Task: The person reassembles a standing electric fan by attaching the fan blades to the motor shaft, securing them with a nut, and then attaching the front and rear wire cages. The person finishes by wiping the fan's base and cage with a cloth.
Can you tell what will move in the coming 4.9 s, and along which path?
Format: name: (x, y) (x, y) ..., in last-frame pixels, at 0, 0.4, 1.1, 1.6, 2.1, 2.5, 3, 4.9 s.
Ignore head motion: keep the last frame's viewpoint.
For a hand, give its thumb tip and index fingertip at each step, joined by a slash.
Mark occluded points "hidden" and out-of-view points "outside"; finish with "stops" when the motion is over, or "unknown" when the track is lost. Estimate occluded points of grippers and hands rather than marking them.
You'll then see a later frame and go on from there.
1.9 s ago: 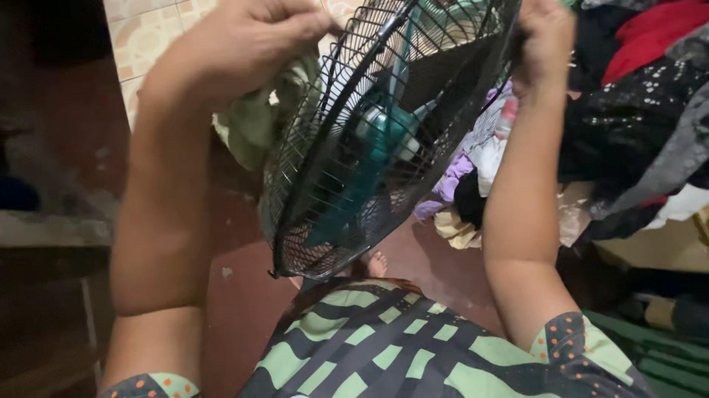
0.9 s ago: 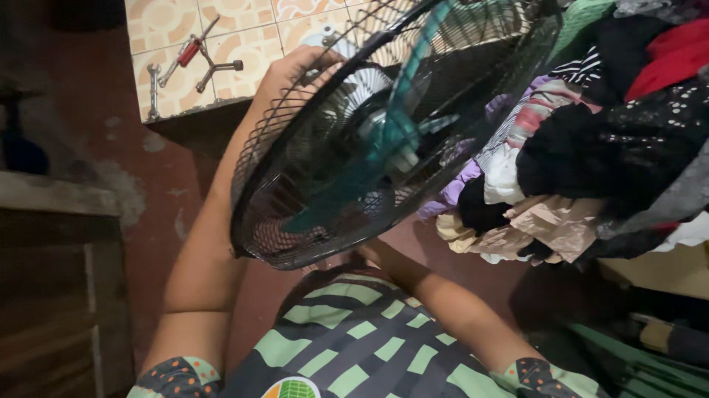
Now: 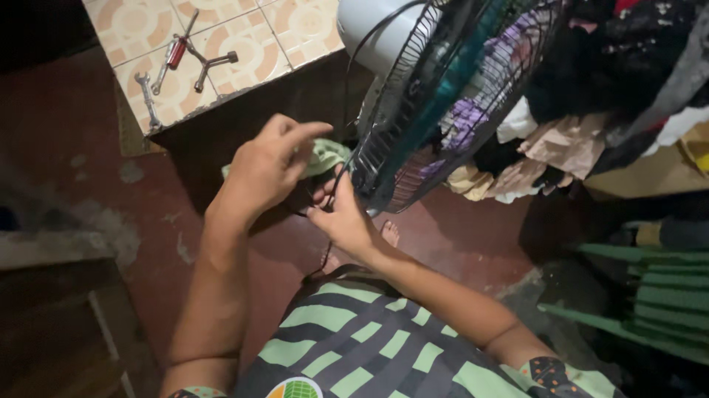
standing electric fan: (438, 77) (438, 77) (438, 77) (438, 77) (433, 71) (429, 65) (440, 61) (472, 40)
light green cloth: (316, 158) (265, 204) (301, 132) (279, 94) (302, 110) (315, 119) (327, 127) (363, 45)
black power cord: (343, 144) (328, 155) (324, 162) (346, 9) (367, 18) (376, 21) (382, 24) (401, 22)
left hand: (310, 152)/(323, 126) (291, 173)/(311, 154) (303, 166)/(322, 137) outside/(310, 5) unknown
right hand: (309, 212)/(323, 169) (288, 227)/(315, 133) (281, 193)/(250, 139) unknown

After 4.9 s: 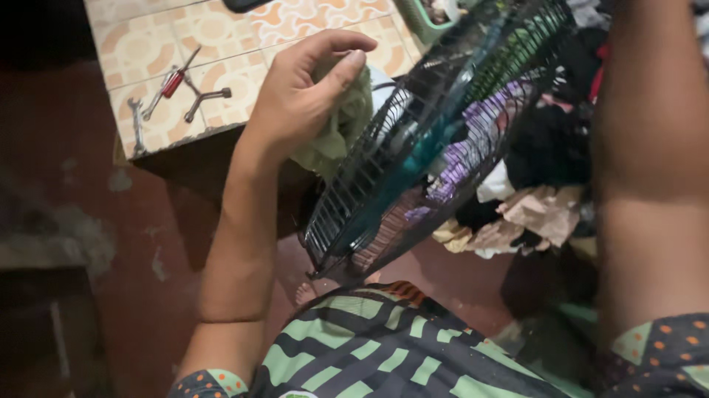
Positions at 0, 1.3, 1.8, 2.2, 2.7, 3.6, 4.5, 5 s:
standing electric fan: (432, 138) (433, 145) (424, 139) (419, 137) (425, 140) (387, 172) (424, 164) (419, 165)
light green cloth: (338, 133) (340, 167) (312, 226) (334, 102) (379, 49) (412, 45) (352, 116) (334, 139)
black power cord: (382, 86) (372, 109) stops
left hand: (358, 58)/(370, 48) (343, 199)/(362, 185) (321, 202)/(336, 188) (377, 124)/(397, 95) (361, 118)/(382, 87) (477, 99)/(509, 74) (351, 174)/(372, 154) (356, 197)/(383, 170)
right hand: (517, 2)/outside (538, 91)/(514, 61) (560, 67)/(529, 50) (519, 76)/(506, 50) (507, 84)/(490, 46) (474, 131)/(500, 97) (495, 136)/(493, 114) (530, 155)/(509, 137)

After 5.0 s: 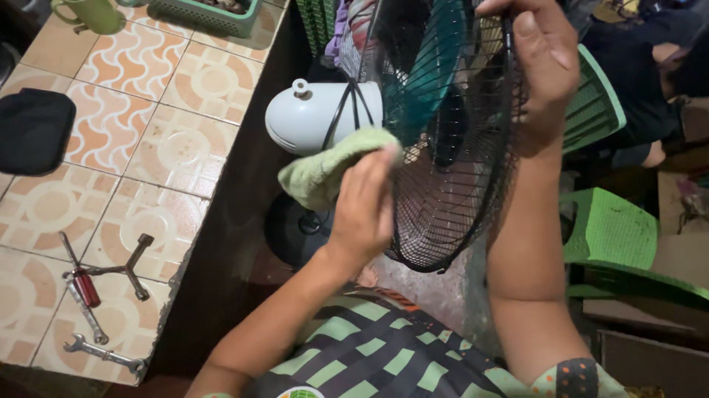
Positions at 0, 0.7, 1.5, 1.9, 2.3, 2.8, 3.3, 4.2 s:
standing electric fan: (415, 116) (420, 120) (403, 118) (414, 127) (442, 117) (403, 116) (397, 122) (411, 128)
light green cloth: (330, 166) (346, 193) (360, 198) (329, 88) (340, 97) (376, 233) (261, 124) (327, 173)
left hand: (389, 188)/(398, 147) (375, 229)/(387, 206) (359, 224)/(374, 194) (406, 39)/outside (400, 108)/(414, 64) (369, 233)/(393, 208) (297, 127)/(288, 89) (323, 193)/(331, 153)
right hand: (532, 19)/(489, 24) (557, 18)/outside (548, 19)/(511, 3) (518, 30)/(488, 16) (554, 14)/(516, 7) (541, 25)/(506, 0) (539, 30)/outside (401, 198)/(389, 179)

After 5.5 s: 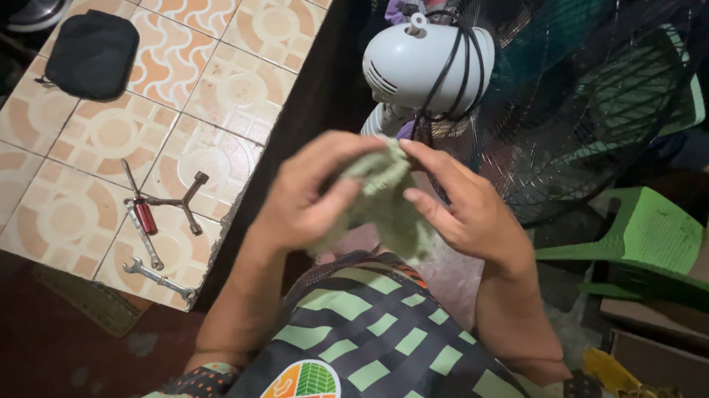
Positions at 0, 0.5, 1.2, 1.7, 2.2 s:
light green cloth: (382, 193) (204, 110) (202, 137) stops
left hand: (349, 180)/(376, 143) (212, 123)/(172, 91) (260, 199)/(311, 126) (228, 222)/(273, 134) (220, 209)/(254, 122)
right hand: (410, 195)/(407, 144) (411, 176)/(400, 155) (660, 234)/(562, 169) outside/(645, 175) (583, 178)/(491, 139)

